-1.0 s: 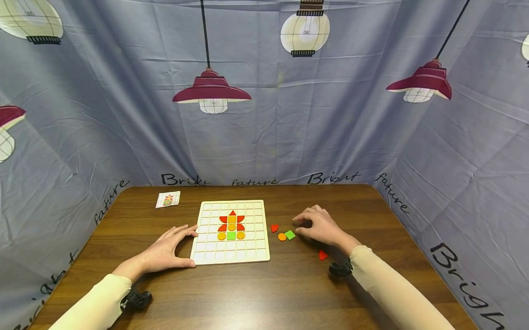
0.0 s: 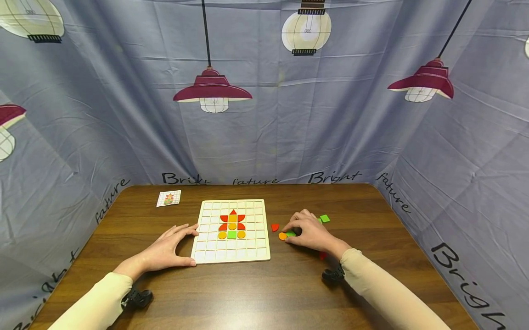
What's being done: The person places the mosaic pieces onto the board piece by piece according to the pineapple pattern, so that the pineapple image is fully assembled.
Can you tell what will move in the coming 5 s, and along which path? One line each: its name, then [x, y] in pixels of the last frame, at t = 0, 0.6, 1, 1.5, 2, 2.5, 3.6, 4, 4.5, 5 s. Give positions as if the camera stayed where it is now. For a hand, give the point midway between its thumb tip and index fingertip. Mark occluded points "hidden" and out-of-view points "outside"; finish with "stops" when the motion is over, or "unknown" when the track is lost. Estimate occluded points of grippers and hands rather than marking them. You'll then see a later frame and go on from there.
orange circle tile: [283, 237] [282, 236] [281, 236] [279, 235] [246, 237] [230, 245] stops
right hand: [288, 238] [286, 238] [286, 238] [283, 236] [252, 239] [235, 246] [261, 229] [291, 223] [297, 234] [297, 236]

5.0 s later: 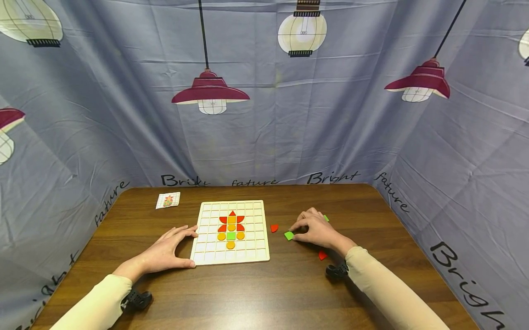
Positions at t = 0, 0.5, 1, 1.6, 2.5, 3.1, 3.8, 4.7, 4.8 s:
green square tile: [289, 236] [289, 237] [288, 237] [261, 236] [241, 244] stops
right hand: [296, 237] [297, 238] [297, 238] [270, 237] [250, 245] [250, 244] [292, 220] [330, 220] [330, 221]

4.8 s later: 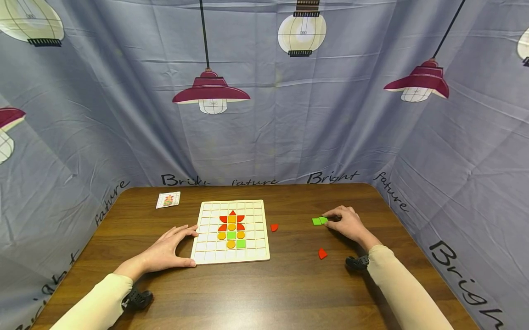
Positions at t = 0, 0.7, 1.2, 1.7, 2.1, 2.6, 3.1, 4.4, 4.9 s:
green square tile: [323, 220] [324, 221] [325, 221] [301, 217] [253, 228] [223, 243] stops
right hand: [330, 221] [332, 221] [333, 224] [309, 219] [261, 230] [231, 243] [230, 245] [273, 220] [291, 220]

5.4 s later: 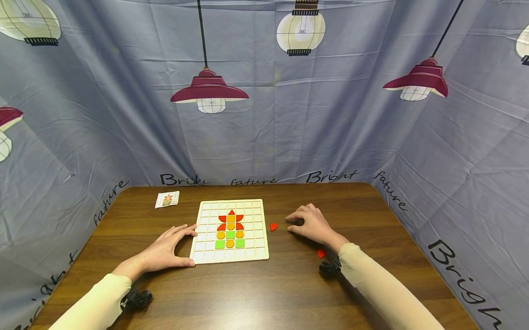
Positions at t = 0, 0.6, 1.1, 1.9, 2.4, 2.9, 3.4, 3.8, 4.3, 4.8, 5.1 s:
red quarter-circle tile: [274, 226] [273, 225] [281, 226] [281, 225] [272, 227] [242, 251] stops
right hand: [292, 225] [274, 229] [283, 229] [287, 229] [277, 230] [249, 253] [247, 254] [247, 253] [247, 251] [290, 223] [312, 220]

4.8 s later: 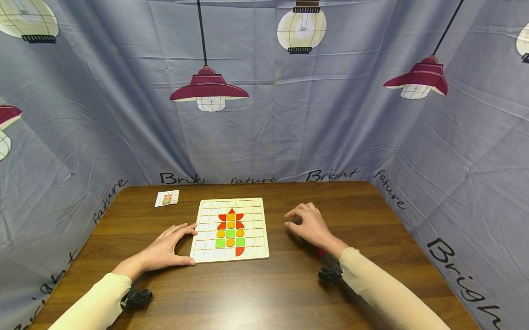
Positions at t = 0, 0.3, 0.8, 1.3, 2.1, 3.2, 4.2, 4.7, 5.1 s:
green square tile: [316, 219] [316, 219] [316, 219] [315, 219] [313, 220] [231, 251] stops
right hand: [290, 222] [312, 219] [323, 219] [323, 220] [320, 223] [240, 253] [253, 240] [302, 227] [324, 248]

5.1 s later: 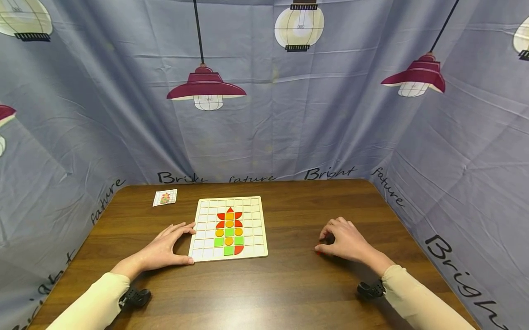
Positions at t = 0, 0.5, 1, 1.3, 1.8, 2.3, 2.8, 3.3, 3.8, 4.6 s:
red quarter-circle tile: [319, 248] [318, 246] [315, 245] [314, 245] [311, 243] [307, 242] [306, 242] [306, 242] [306, 242] [278, 237]
right hand: [323, 246] [323, 250] [319, 248] [318, 247] [315, 246] [313, 244] [315, 245] [315, 245] [314, 245] [285, 240]

